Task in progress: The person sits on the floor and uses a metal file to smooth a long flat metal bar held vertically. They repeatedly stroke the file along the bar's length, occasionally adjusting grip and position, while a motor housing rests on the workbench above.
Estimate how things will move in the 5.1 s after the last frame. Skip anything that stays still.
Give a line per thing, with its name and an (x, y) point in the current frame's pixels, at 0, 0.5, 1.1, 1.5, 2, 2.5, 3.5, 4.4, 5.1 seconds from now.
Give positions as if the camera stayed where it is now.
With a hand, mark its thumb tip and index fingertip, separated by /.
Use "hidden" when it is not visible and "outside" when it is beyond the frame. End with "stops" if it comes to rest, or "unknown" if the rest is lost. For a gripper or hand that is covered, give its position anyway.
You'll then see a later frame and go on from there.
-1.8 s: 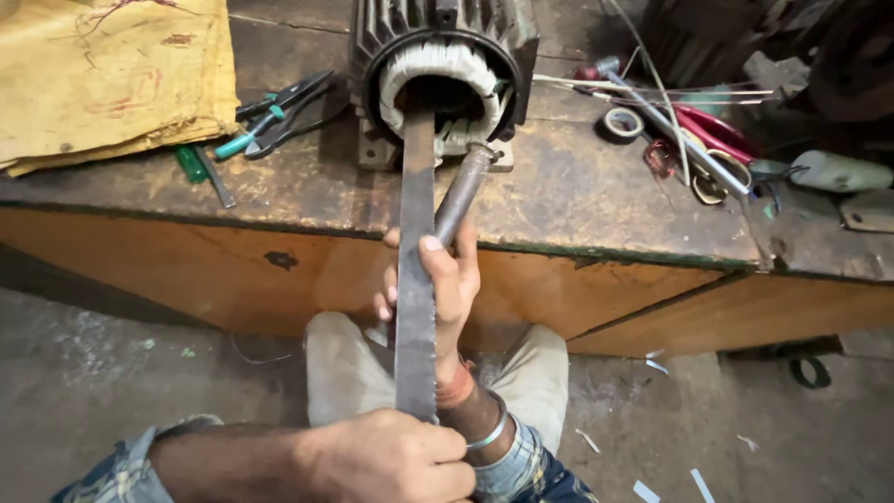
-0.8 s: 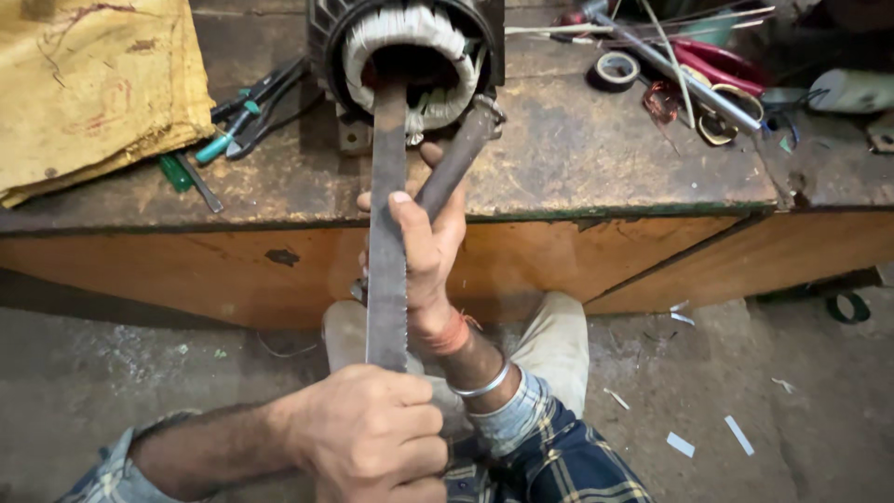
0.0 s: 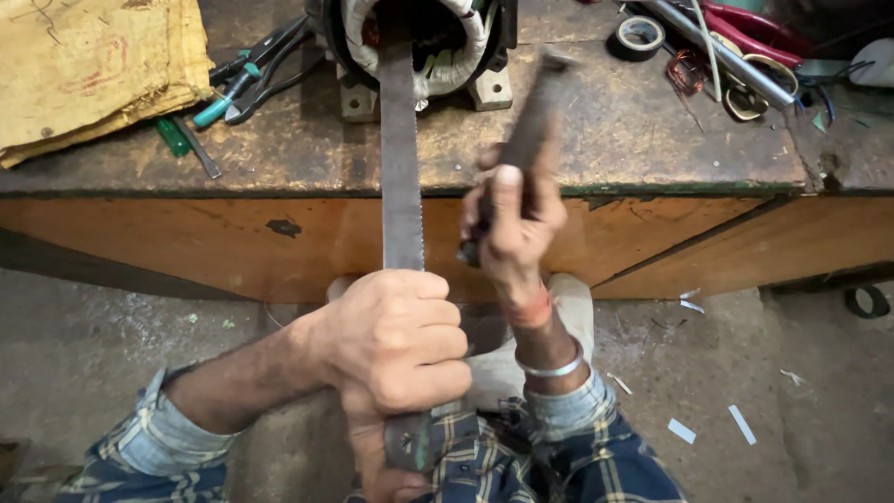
long flat hacksaw blade: (402, 217) (410, 237) (404, 205) (414, 212) (390, 268) (401, 259) (378, 255) (388, 226) (399, 216)
round steel chisel with flared head: (511, 161) (479, 164) (455, 170) (506, 159) (425, 234) (423, 205) (458, 197) (431, 183) (479, 179)
left hand: (414, 411)/(412, 370) (439, 445)/(432, 403) (439, 397)/(425, 356) (451, 418)/(435, 369) outside outside/(418, 478) outside (415, 446)/(403, 411) (422, 409)/(406, 357)
right hand: (514, 166)/(559, 106) (471, 168)/(484, 109) (458, 180)/(463, 123) (516, 158)/(552, 102) (461, 218)/(439, 184) (421, 200)/(411, 163) (481, 170)/(451, 177) (433, 185)/(430, 138) (460, 173)/(461, 122)

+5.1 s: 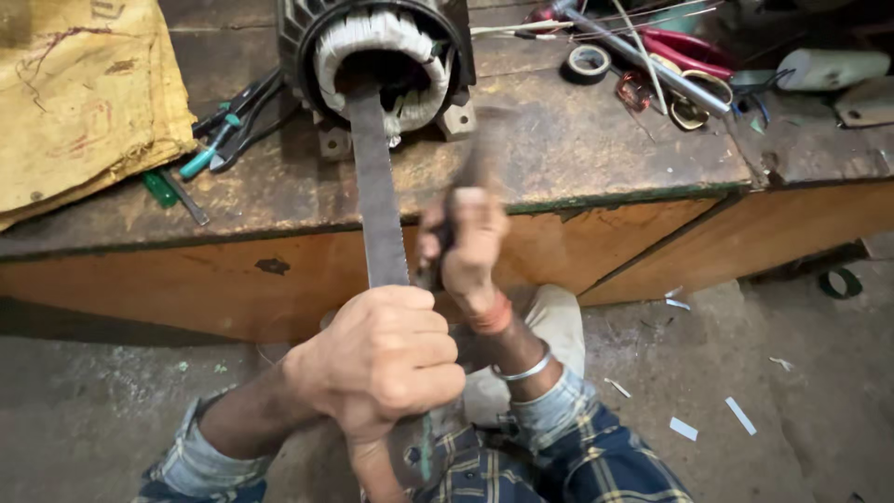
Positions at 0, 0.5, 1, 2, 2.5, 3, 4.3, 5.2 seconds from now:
long flat hacksaw blade: (384, 245) (361, 313) (388, 295) (358, 298) (347, 289) (358, 278) (344, 262) (363, 243)
round steel chisel with flared head: (457, 203) (401, 294) (409, 240) (385, 252) (455, 229) (412, 200) (386, 207) (415, 215)
left hand: (422, 428)/(402, 378) outside outside outside outside outside outside/(355, 489) (402, 446)/(382, 410)
right hand: (439, 198)/(435, 151) (429, 268)/(404, 224) (408, 236)/(393, 197) (384, 247)/(377, 203) (485, 227)/(470, 191) (427, 187)/(413, 148) (420, 185)/(403, 131) (398, 207)/(390, 195)

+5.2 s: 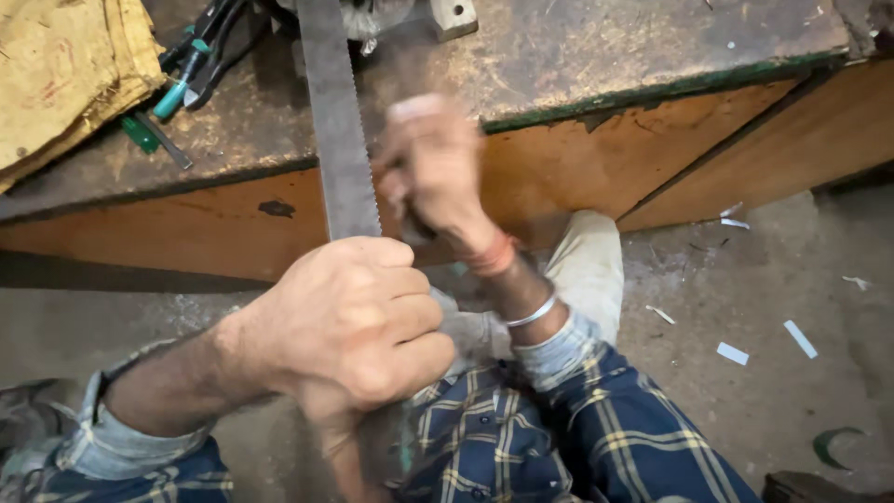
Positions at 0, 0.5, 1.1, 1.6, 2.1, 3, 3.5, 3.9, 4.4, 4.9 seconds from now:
long flat hacksaw blade: (345, 175) (342, 172) (419, 224) (525, 206) (564, 148) (539, 141) (532, 157) (509, 125) (495, 113) (493, 137)
round steel chisel with flared head: (415, 140) (374, 119) (450, 187) (538, 126) (570, 92) outside outside outside outside outside
left hand: (406, 388)/(382, 354) (398, 409)/(385, 354) (490, 464)/(460, 443) (612, 474)/(574, 443) (691, 430)/(675, 407) (671, 418)/(634, 378) (645, 426)/(620, 384) (573, 446)/(642, 343) (540, 446)/(621, 314) (537, 453)/(627, 363)
right hand: (394, 132)/(384, 118) (443, 112)/(445, 56) (486, 149)/(432, 158) (523, 129)/(536, 80) (558, 84)/(555, 17) outside outside outside outside outside

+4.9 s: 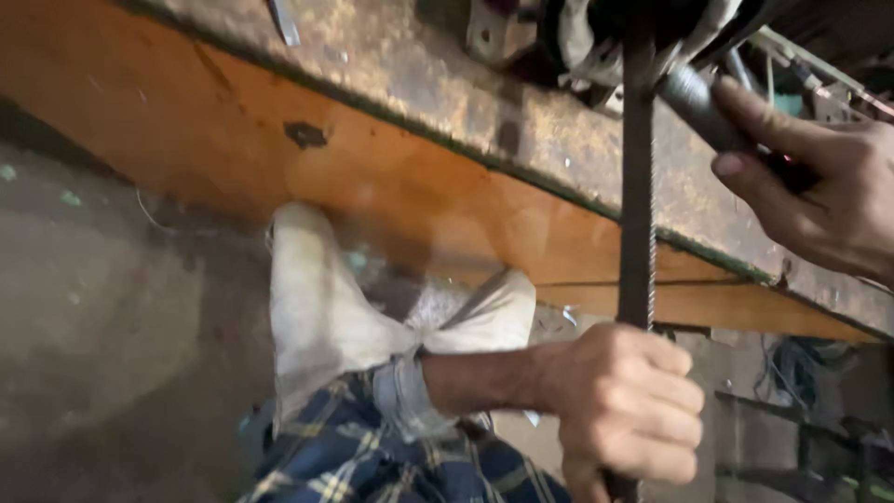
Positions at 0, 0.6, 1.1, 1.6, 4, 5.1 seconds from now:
long flat hacksaw blade: (637, 231) (638, 248) (634, 233) (634, 227) (769, 230) (769, 230)
round steel chisel with flared head: (738, 136) hidden hidden (764, 117) (749, 160) (749, 160)
finned motor housing with white windings: (636, 25) (636, 25) (636, 25) (636, 25) outside outside
left hand: outside/(666, 456) (627, 474)/(608, 468) outside/(639, 442) outside/(649, 420) unknown
right hand: (744, 162)/(734, 136) (757, 141)/(755, 94) (737, 135)/(739, 70) (743, 126)/(754, 44) (594, 48)/(670, 8) outside

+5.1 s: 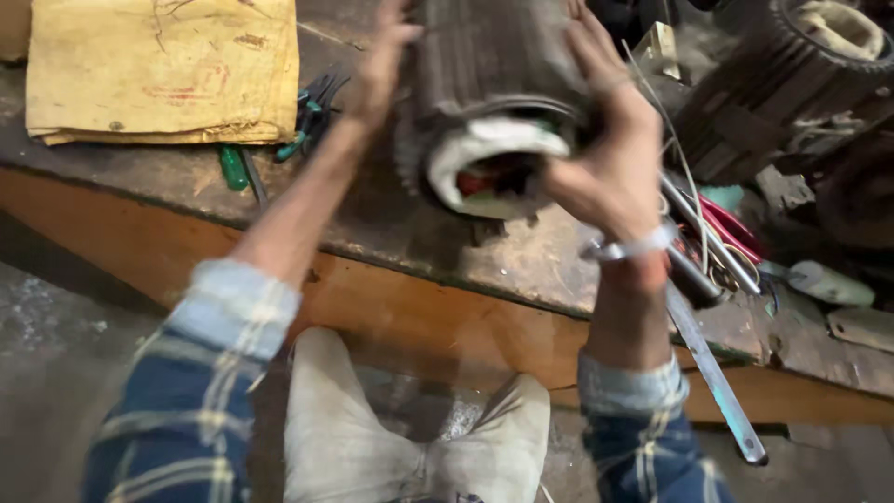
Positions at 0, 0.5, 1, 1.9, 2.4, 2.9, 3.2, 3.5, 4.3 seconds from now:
long flat hacksaw blade: (682, 319) (682, 319) (682, 319) (653, 284) (591, 424) (506, 466) (518, 413) (512, 388) (516, 381)
round steel chisel with flared head: (668, 251) (668, 251) (668, 251) (887, 413) (609, 418) (545, 445) (556, 351) (548, 336) (610, 287)
finned motor housing with white windings: (492, 98) (452, 153) (534, 192) stops
right hand: (544, 139)/(572, 31) (478, 176)/(452, 118) (665, 184)/(666, 180) (886, 425)/(836, 424) (628, 451)/(606, 415) (536, 475)/(515, 375) (556, 357)/(528, 288) (551, 348)/(522, 286) (614, 298)/(629, 242)

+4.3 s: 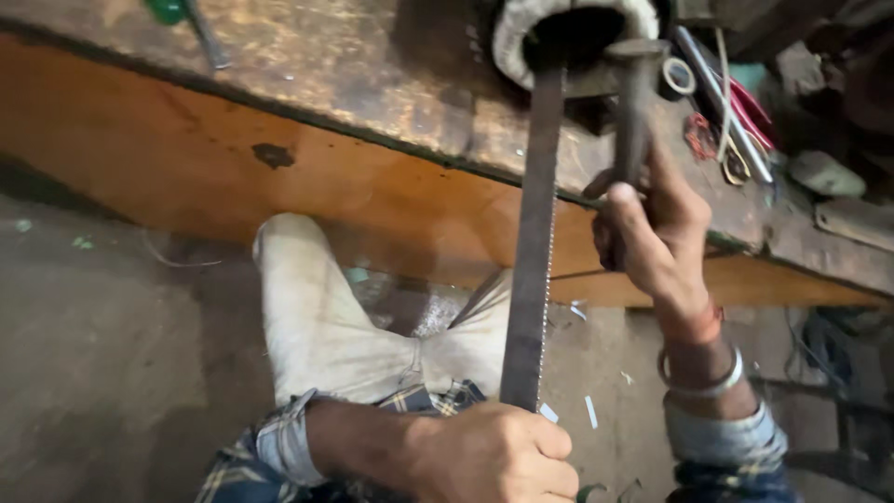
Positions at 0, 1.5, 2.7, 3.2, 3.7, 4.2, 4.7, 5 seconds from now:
long flat hacksaw blade: (532, 272) (526, 254) (535, 229) (518, 258) (519, 277) (495, 265) (501, 261) (510, 243)
round steel chisel with flared head: (624, 175) (621, 196) (653, 166) (573, 183) (551, 226) (526, 211) (537, 197) (537, 184)
left hand: outside/(511, 492) (520, 498)/(508, 471) outside/(510, 405) outside/(491, 454) outside/(501, 496) outside/(472, 482) outside/(477, 479) outside/(493, 465)
right hand: (624, 186)/(648, 123) (625, 210)/(671, 157) (627, 178)/(662, 112) (573, 195)/(588, 143) (555, 249)/(524, 234) (525, 228)/(502, 204) (529, 207)/(515, 184) (547, 201)/(508, 185)

